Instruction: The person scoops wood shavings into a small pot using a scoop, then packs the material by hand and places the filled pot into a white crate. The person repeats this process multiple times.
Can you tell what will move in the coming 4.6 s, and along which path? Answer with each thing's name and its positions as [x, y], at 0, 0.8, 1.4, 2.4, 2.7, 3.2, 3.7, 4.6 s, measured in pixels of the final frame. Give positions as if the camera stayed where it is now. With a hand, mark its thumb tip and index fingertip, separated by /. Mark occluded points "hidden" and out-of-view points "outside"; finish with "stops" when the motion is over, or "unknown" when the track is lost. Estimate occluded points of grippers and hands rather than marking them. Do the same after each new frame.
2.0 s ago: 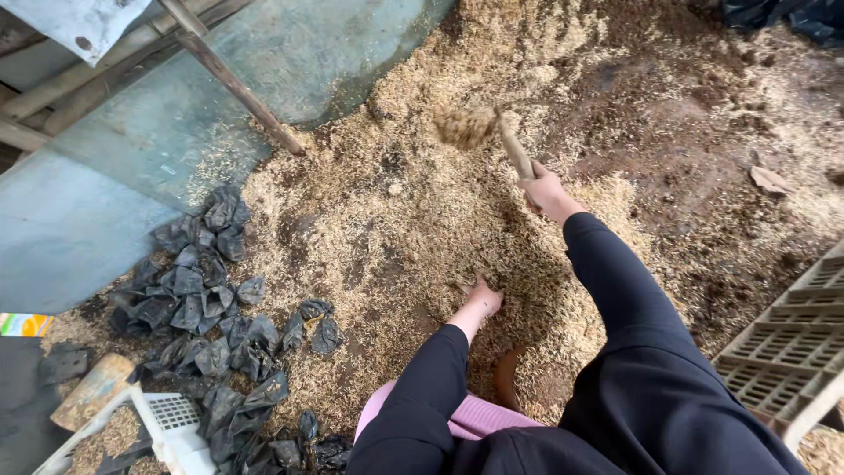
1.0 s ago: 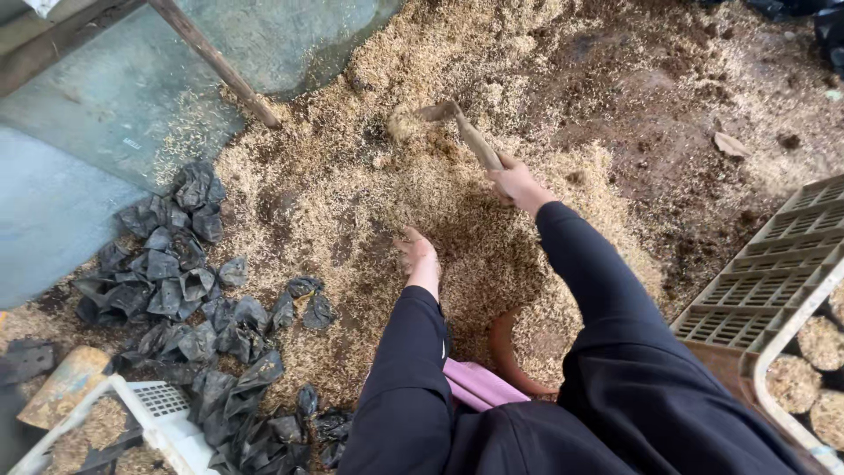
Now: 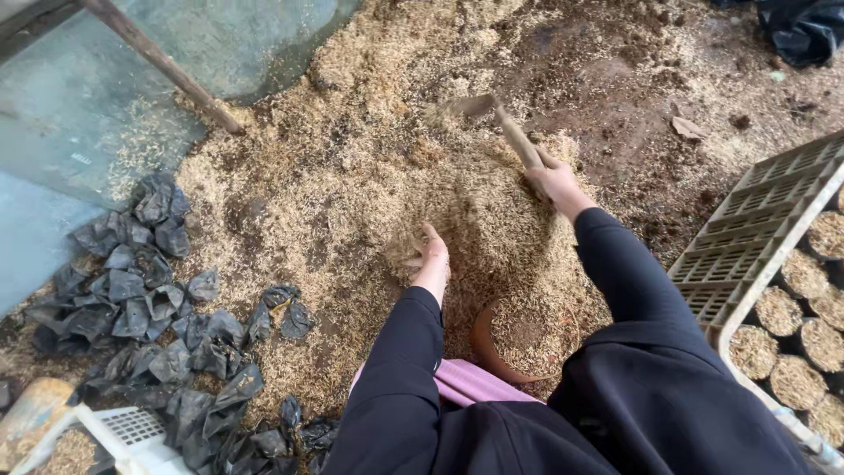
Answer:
small hoe with wooden handle: [512, 132] [668, 175] [665, 209] stops
left hand: [427, 216]/[410, 235] [418, 196]/[403, 205] [425, 214]/[398, 227] [492, 187]/[479, 220] [392, 186]/[360, 195] [470, 191]/[426, 197] [487, 188]/[476, 212] [468, 176]/[446, 187]
right hand: [525, 175]/[533, 141] [665, 232]/[675, 218] [573, 228]/[579, 238] [539, 178]/[557, 181] [594, 165]/[588, 171] [541, 195]/[537, 206] [530, 182]/[513, 188] [510, 166]/[516, 162]

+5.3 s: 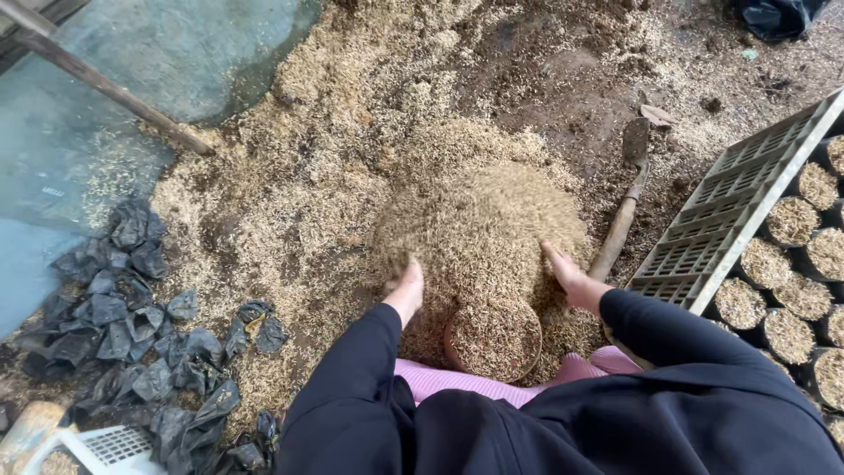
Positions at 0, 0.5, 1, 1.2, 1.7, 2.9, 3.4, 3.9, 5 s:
small hoe with wooden handle: [630, 199] [630, 199] [630, 199] [630, 199] [630, 199] [503, 84] [455, 161] [445, 147] [523, 111]
left hand: [409, 246]/[390, 260] [423, 236]/[419, 248] [439, 217]/[417, 217] [447, 212]/[433, 205] [442, 229]/[441, 218] [424, 294]/[390, 257] [401, 245]/[373, 249] [425, 226]/[415, 240] [440, 222]/[421, 228]
right hand: [544, 241]/[562, 254] [520, 213]/[521, 234] [509, 176]/[490, 184] [504, 182]/[491, 168] [554, 200]/[537, 178] [507, 128]/[532, 83] [490, 179]/[485, 157] [523, 192]/[512, 152] [564, 164]/[572, 130]

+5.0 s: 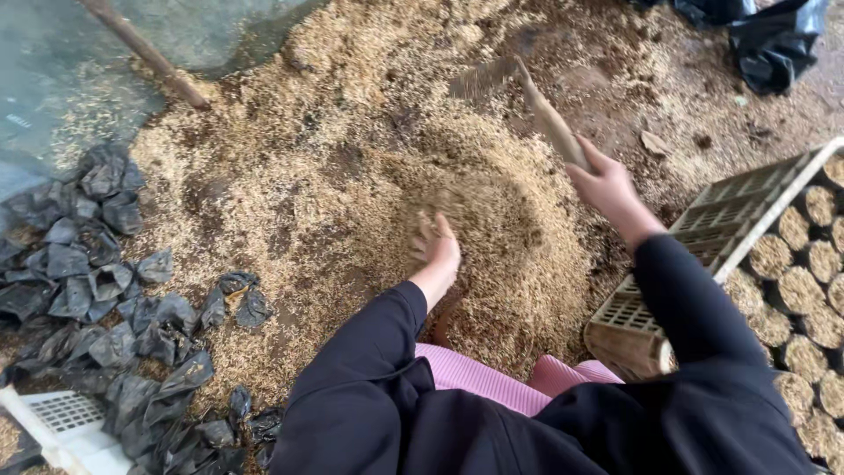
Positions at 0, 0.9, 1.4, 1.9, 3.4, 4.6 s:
small hoe with wooden handle: [546, 116] [589, 136] [561, 155] [580, 233] [637, 238] [623, 232]
left hand: [441, 213]/[419, 217] [453, 224]/[420, 216] [444, 235]/[410, 228] [449, 224]/[420, 214] [419, 197]/[417, 197] [378, 300]/[353, 316]
right hand: [572, 174]/[583, 142] [592, 192]/[611, 161] [557, 193]/[576, 165] [612, 315]/[620, 274] [609, 256]/[623, 259] [625, 407]/[633, 406]

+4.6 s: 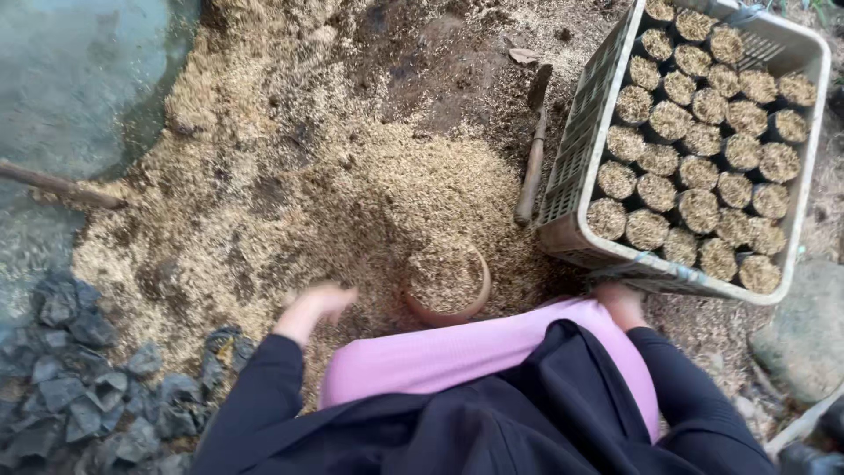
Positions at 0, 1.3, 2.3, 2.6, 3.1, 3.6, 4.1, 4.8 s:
small black plastic planting bag: hidden hidden hidden [207, 416] [285, 279] [428, 194] [429, 201] [427, 212]
left hand: [348, 299]/[333, 323] [317, 447]/[319, 439] [206, 445]/[189, 438] [225, 406]/[193, 403] [268, 289]/[273, 285] [428, 194]/[414, 192] [425, 207]/[418, 185] [401, 225]/[400, 216]
right hand: [597, 288]/[603, 284] [634, 301]/[644, 271] [594, 324]/[587, 321] [600, 287]/[591, 292] [458, 267]/[458, 260] [434, 196]/[433, 198] [447, 216]/[448, 207] [453, 203]/[451, 205]

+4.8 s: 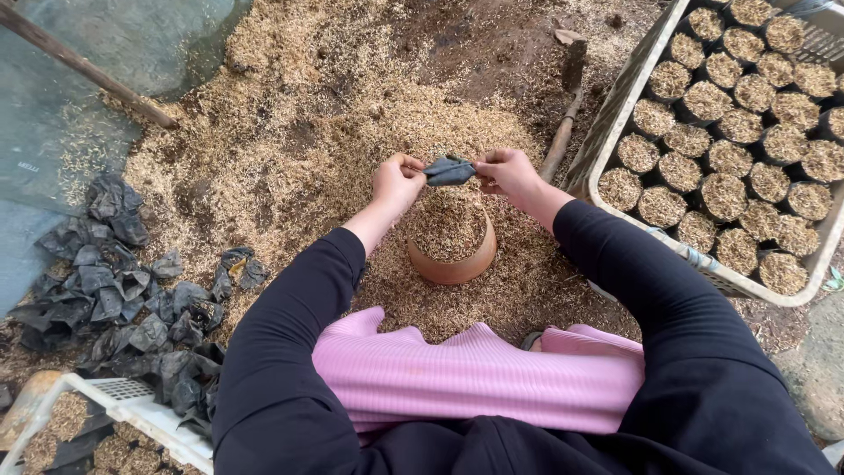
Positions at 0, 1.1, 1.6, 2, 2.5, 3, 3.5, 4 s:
small black plastic planting bag: [448, 172] [416, 189] [445, 203] [453, 208] [442, 225] [455, 232] [454, 217] [443, 219]
left hand: [421, 181]/[421, 171] [398, 194]/[401, 190] [429, 208]/[438, 201] [446, 216]/[441, 205] [434, 228]/[441, 208] [434, 224]/[446, 214] [439, 218]/[448, 201] [431, 223]/[436, 202]
right hand: [475, 165]/[473, 167] [434, 254]/[421, 227] [465, 171]/[462, 164] [435, 177]/[446, 156] [464, 226]/[452, 226] [447, 188]/[465, 156] [465, 192]/[461, 186] [461, 232]/[448, 233]

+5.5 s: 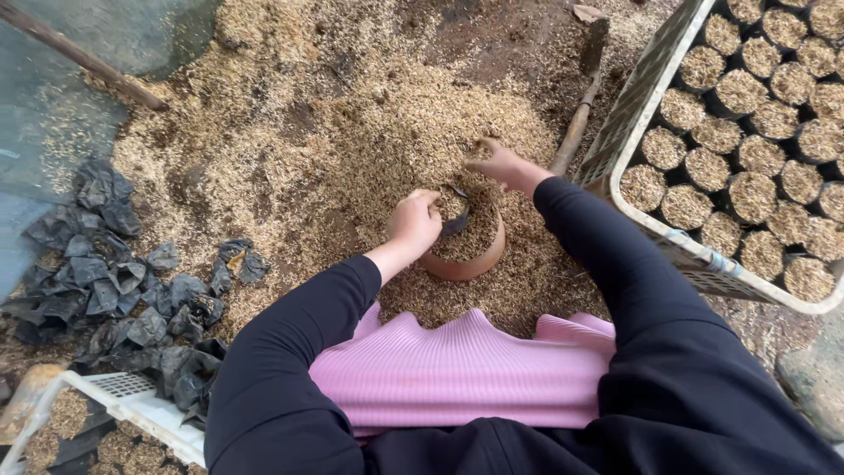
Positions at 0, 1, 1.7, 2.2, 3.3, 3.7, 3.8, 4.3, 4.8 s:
left hand: [432, 210]/[439, 196] [440, 211]/[443, 199] [434, 204]/[438, 194] [435, 209]/[441, 191] [435, 213]/[442, 197] [437, 210]/[443, 194] [436, 208]/[439, 192] [464, 223]/[457, 219] [438, 200]/[434, 212]
right hand: [467, 169]/[474, 151] [453, 214]/[445, 211] [459, 179]/[447, 158] [465, 189]/[452, 179] [452, 215]/[445, 209] [456, 213]/[445, 211] [465, 200]/[454, 195] [483, 215]/[477, 206] [463, 203]/[450, 194]

